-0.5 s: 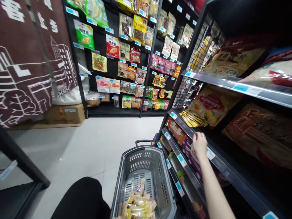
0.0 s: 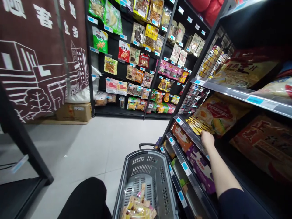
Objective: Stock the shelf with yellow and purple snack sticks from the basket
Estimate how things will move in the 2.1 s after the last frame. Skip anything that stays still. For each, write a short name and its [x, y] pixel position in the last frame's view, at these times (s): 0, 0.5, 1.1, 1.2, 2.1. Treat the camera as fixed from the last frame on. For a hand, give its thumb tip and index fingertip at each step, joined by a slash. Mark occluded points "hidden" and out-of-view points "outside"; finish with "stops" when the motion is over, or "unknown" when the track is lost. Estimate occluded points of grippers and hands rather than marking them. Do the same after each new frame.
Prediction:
yellow snack stick: [196, 127] [199, 139] outside outside outside
right hand: [203, 133]/[202, 134] [217, 142]/[215, 143] [163, 213]/[164, 212] [162, 215]/[163, 212] [166, 215]/[168, 215]

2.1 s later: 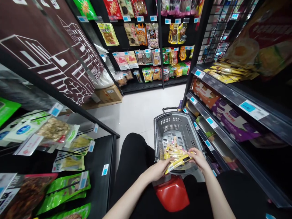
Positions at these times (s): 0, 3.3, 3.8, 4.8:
yellow snack stick: hidden [205, 78] [173, 152] [168, 168]
left hand: [170, 165]/[174, 159] [167, 153]/[168, 157] [165, 157]/[165, 150] [175, 167]/[172, 170]
right hand: [187, 152]/[190, 152] [227, 82]/[226, 80] [187, 157]/[185, 152] [173, 162]/[180, 155]

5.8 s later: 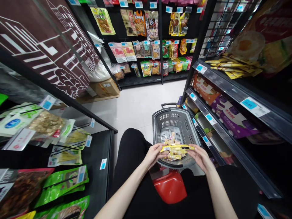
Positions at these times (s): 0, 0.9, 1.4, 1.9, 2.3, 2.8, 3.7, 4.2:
yellow snack stick: hidden hidden [226, 62] [227, 62] [175, 148] [174, 153] [178, 159] [171, 155]
left hand: [163, 146]/[165, 145] [162, 149]/[159, 153] unknown
right hand: [194, 148]/[191, 146] [201, 135]/[199, 136] [239, 68]/[240, 64] [258, 56]/[256, 59] [188, 141]/[189, 145] [181, 151]/[183, 151] [186, 149]/[189, 150] [176, 157]/[176, 154]

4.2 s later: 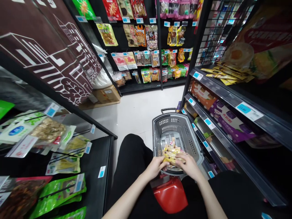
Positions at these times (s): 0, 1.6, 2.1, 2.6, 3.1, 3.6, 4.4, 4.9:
yellow snack stick: hidden hidden [211, 73] [199, 81] [175, 154] [175, 159] [175, 162] [177, 163]
right hand: [176, 162]/[175, 160] [224, 84]/[221, 86] [218, 78]/[216, 79] [213, 84]/[214, 83] [187, 150]/[186, 148] [182, 161]/[182, 152] [185, 155]/[185, 154] [184, 159]/[188, 157]

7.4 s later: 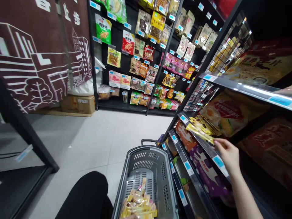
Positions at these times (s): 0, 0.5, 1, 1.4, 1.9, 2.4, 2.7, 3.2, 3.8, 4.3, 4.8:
yellow snack stick: [200, 134] outside outside outside outside outside outside outside [154, 218] hidden hidden
right hand: [213, 142]/[212, 140] outside outside outside outside outside/[169, 218] [170, 218]/[169, 218] outside outside/[167, 218] [170, 197]/[172, 210] [207, 134]/[208, 135]

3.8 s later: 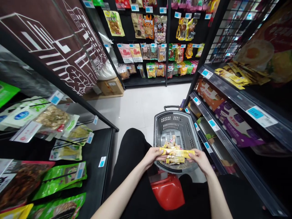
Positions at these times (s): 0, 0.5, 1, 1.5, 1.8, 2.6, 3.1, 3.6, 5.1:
yellow snack stick: hidden hidden [228, 76] [229, 74] [175, 143] [175, 164] [184, 160] [180, 153] hidden
left hand: [166, 151]/[167, 152] [160, 155]/[161, 158] unknown
right hand: [188, 154]/[188, 154] [190, 143]/[193, 150] [237, 83]/[239, 85] [244, 82]/[245, 79] [193, 146]/[193, 142] [177, 166]/[178, 162] [197, 155]/[197, 153] [194, 159]/[190, 155] [227, 77]/[227, 77]

